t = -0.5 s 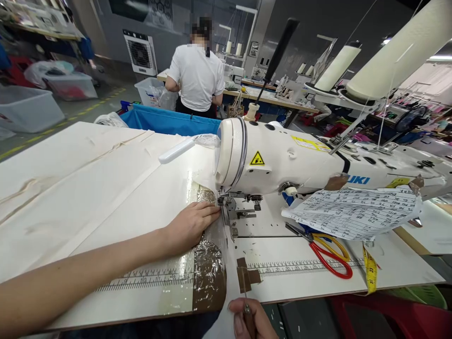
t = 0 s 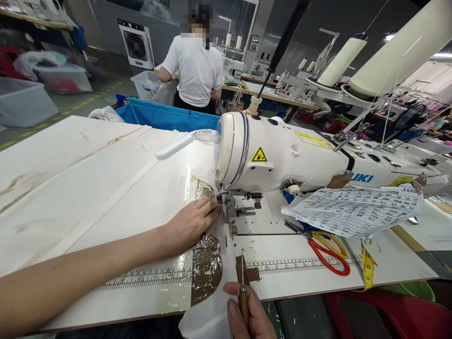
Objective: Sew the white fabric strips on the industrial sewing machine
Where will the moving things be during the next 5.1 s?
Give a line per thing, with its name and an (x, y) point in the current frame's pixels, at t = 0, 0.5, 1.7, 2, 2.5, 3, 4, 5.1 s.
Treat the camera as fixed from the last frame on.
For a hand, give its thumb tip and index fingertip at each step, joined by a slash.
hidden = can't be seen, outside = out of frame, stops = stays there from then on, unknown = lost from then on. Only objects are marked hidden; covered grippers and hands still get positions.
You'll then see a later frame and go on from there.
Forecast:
wooden-handled awl: hidden (246, 273) (240, 245) (238, 243) (233, 234) (225, 239) (228, 229) (226, 225)
sheer white fabric piece: (226, 273) (223, 273) (216, 264) (216, 260) (211, 257) (207, 255) (209, 230) (210, 234)
left hand: (203, 217)/(222, 213) (206, 212)/(221, 214) (208, 216)/(219, 216) (210, 218)/(219, 217) (211, 213)/(217, 210) (214, 214)/(213, 214) (212, 201)/(211, 209) (215, 203)/(214, 207)

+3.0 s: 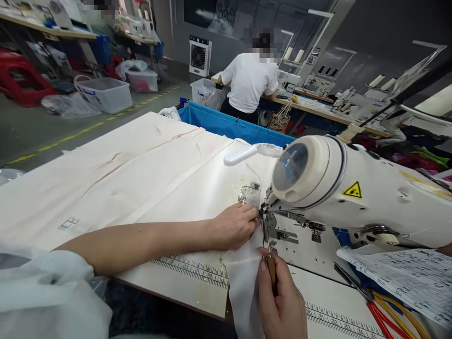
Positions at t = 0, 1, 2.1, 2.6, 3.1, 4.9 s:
wooden-handled awl: (270, 261) (271, 250) (269, 244) (273, 247) (269, 244) (268, 296)
sheer white fabric piece: (245, 268) (251, 243) (250, 247) (253, 245) (250, 248) (252, 278)
left hand: (257, 228)/(252, 227) (257, 214)/(254, 222) (260, 218)/(256, 220) (263, 218)/(253, 220) (259, 217)/(257, 219) (252, 241)/(263, 229)
right hand: (264, 260)/(258, 250) (277, 260)/(266, 243) (272, 261)/(269, 242) (275, 262)/(271, 244) (270, 261)/(269, 242) (275, 313)/(268, 288)

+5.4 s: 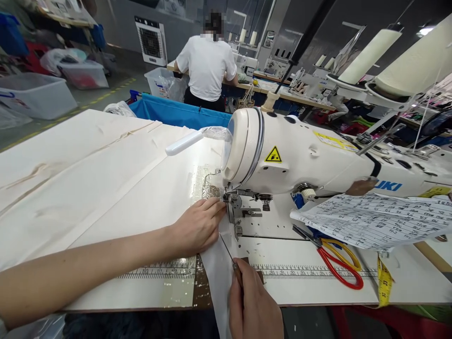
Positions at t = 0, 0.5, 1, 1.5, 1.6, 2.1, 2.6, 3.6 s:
wooden-handled awl: (235, 267) (234, 258) (230, 249) (228, 247) (228, 248) (257, 262) (259, 261) (233, 261)
sheer white fabric piece: (218, 262) (220, 258) (218, 248) (214, 238) (215, 238) (218, 206) (214, 194) (212, 185)
left hand: (218, 227)/(227, 210) (220, 231)/(228, 213) (220, 231)/(226, 216) (215, 210)/(222, 205) (218, 218)/(221, 212) (223, 235)/(226, 218) (220, 236)/(227, 218) (219, 226)/(224, 212)
right hand: (238, 277)/(231, 260) (236, 267)/(230, 252) (233, 256)/(227, 246) (227, 248)/(223, 243) (228, 251)/(223, 245) (249, 262)/(246, 257) (252, 260)/(248, 255) (227, 257)/(220, 245)

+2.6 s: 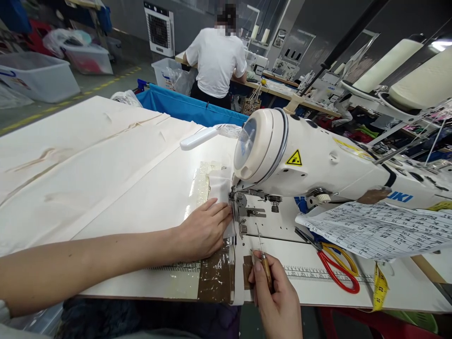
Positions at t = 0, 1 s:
wooden-handled awl: (264, 260) (240, 258)
sheer white fabric piece: (221, 191) (220, 182)
left hand: (226, 233)/(233, 216) (225, 223)/(230, 210)
right hand: (258, 258)/(251, 253) (234, 254)/(228, 242)

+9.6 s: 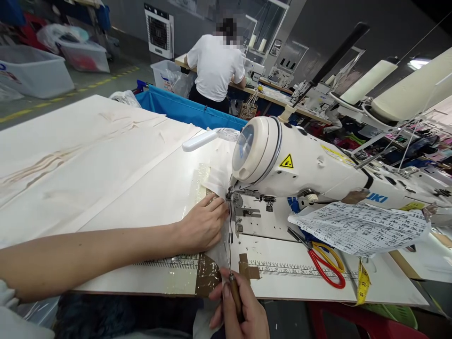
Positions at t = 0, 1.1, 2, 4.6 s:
wooden-handled awl: (232, 283) (228, 274) (235, 223) (254, 273)
sheer white fabric piece: (220, 250) (218, 253) (225, 215) (228, 271)
left hand: (223, 228)/(228, 214) (222, 200)/(223, 203) (226, 199)/(225, 201) (218, 210)/(229, 209)
right hand: (227, 280)/(218, 269) (234, 278)/(222, 256) (241, 230)/(232, 218) (244, 273)/(235, 266)

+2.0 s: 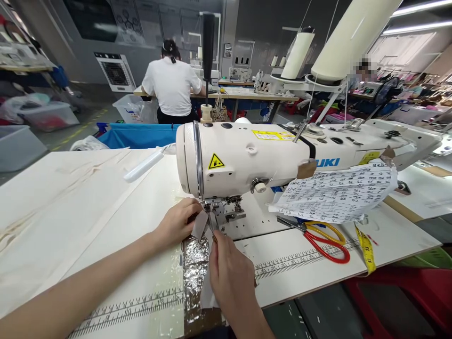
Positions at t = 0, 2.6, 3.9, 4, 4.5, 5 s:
wooden-handled awl: (213, 236) (244, 285) (223, 246) (222, 244) (217, 246) (219, 266)
sheer white fabric piece: (203, 231) (217, 293) (206, 277) (205, 274) (202, 269) (203, 267)
left hand: (201, 213)/(202, 215) (196, 228)/(209, 222) (194, 229)/(207, 225) (196, 229)/(207, 223) (203, 228)/(205, 223) (203, 215)/(204, 217)
right hand: (217, 242)/(212, 231) (229, 290)/(227, 283) (214, 248)/(211, 245) (212, 246)/(211, 244) (207, 248)/(207, 241) (208, 265)/(213, 256)

